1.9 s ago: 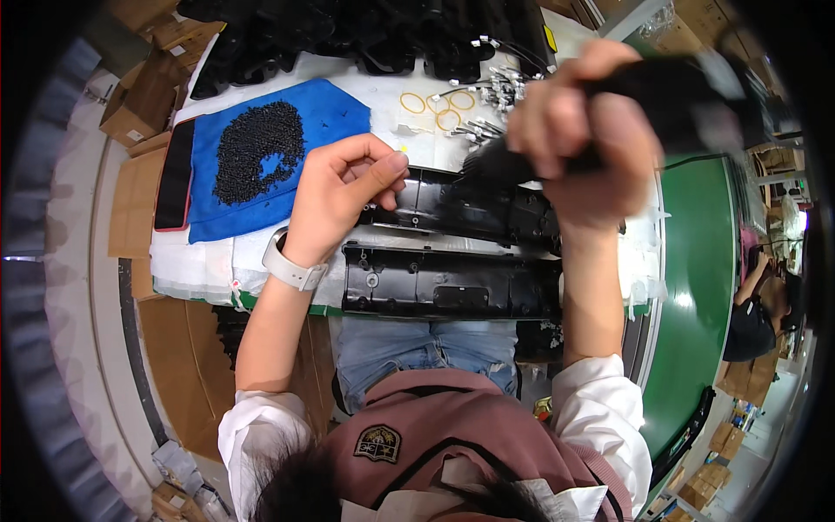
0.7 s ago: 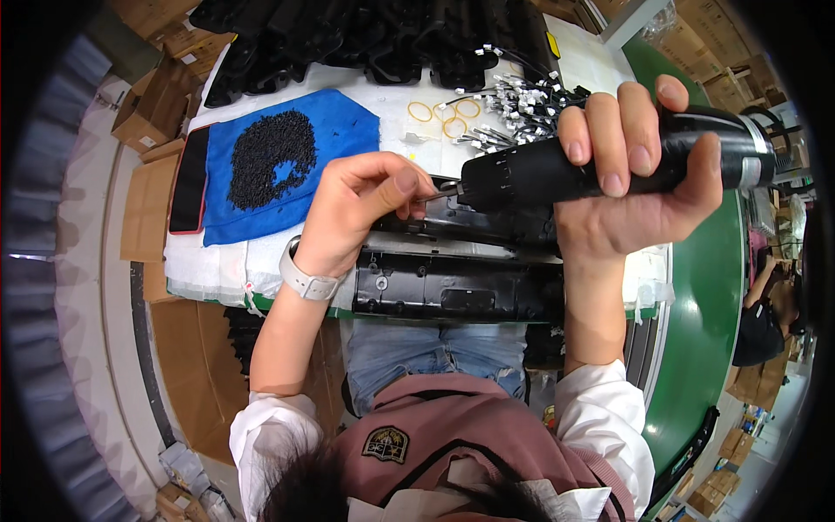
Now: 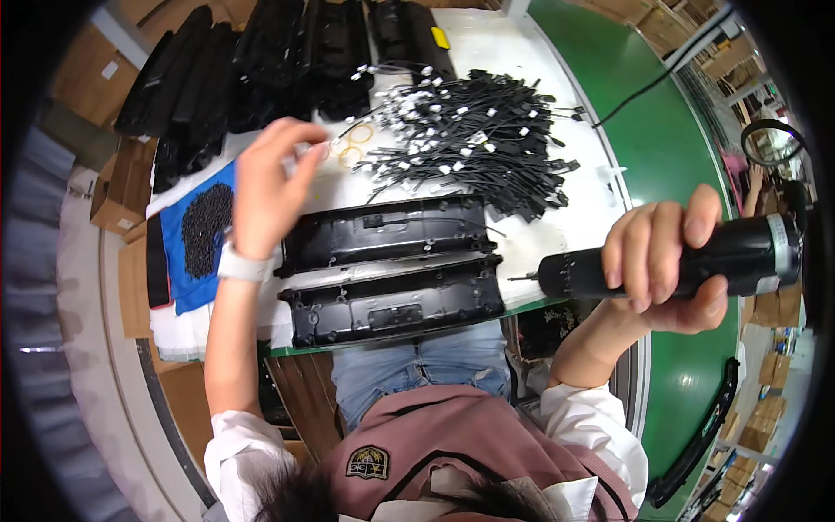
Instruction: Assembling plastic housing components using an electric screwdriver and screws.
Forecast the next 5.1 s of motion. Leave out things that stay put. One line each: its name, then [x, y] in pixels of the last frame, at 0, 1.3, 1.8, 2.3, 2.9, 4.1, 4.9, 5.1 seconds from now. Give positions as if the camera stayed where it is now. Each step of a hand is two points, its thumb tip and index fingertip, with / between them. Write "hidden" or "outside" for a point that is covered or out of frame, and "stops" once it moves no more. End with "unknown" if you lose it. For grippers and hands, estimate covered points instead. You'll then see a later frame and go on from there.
black electric screwdriver: [663, 264] [688, 308] [676, 305] [646, 342] [582, 420] [477, 399] [430, 416] [440, 419]
black cable with white connector: hidden hidden [376, 80] [385, 127] [322, 217] [291, 322] [320, 319] [318, 320]
left hand: [321, 151]/[324, 141] outside [343, 92]/[340, 81] [364, 136]/[355, 138] [314, 271]/[306, 238] [396, 323]/[398, 319] [401, 324]/[401, 321] [403, 321]/[402, 315]
right hand: [716, 299]/[697, 225] [683, 326]/[673, 282] [670, 316]/[660, 275] [671, 380]/[670, 314] [614, 489]/[594, 452] [471, 492]/[477, 451] [411, 475]/[406, 416] [432, 468]/[430, 416]

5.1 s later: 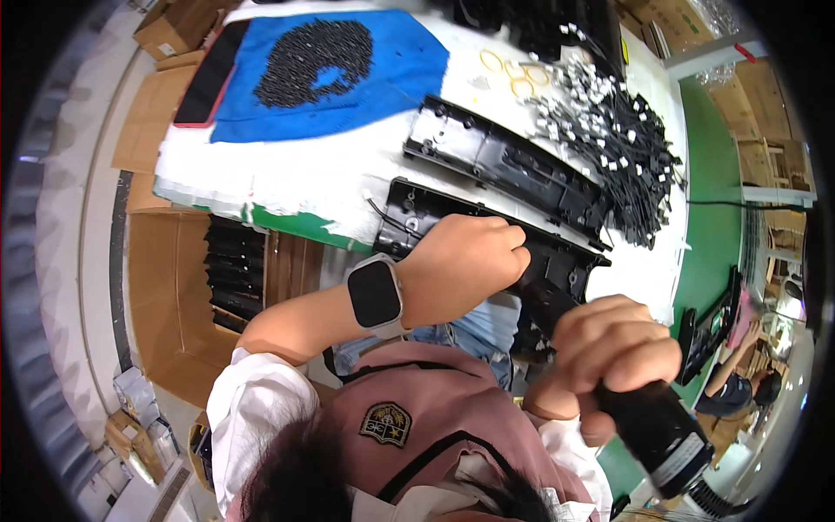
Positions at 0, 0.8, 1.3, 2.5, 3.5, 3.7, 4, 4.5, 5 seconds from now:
black electric screwdriver: [620, 388] [645, 395] [654, 379] [620, 383] [576, 401] [595, 400] [610, 402] [643, 436] [678, 263]
black plastic housing shell: [485, 251] [485, 251] [485, 251] [485, 251] [478, 254] [490, 254] [486, 254] [530, 177] [502, 220]
black plastic housing shell: [511, 164] [511, 164] [511, 164] [511, 164] [511, 164] [511, 164] [511, 164] [511, 164] [492, 246]
black cable with white connector: [399, 224] [425, 235] [425, 235] [425, 235] [391, 230] [398, 226] [395, 232] hidden hidden
small black screw: hidden hidden hidden [489, 325] [495, 274] [501, 272] hidden hidden hidden
left hand: [500, 269]/[505, 263] [322, 41]/[317, 43] [324, 40]/[314, 42] [475, 329]/[484, 316] [457, 285]/[470, 276] [464, 286]/[475, 278] [462, 293]/[474, 280] [520, 193]/[521, 166] [486, 217]/[511, 184]
right hand: [576, 439]/[616, 383] [617, 443]/[656, 387] [638, 442]/[678, 370] [681, 450]/[703, 401] [528, 459]/[564, 406] [544, 453]/[577, 397] [572, 460]/[605, 396] [638, 495]/[663, 461] [671, 252]/[694, 246]

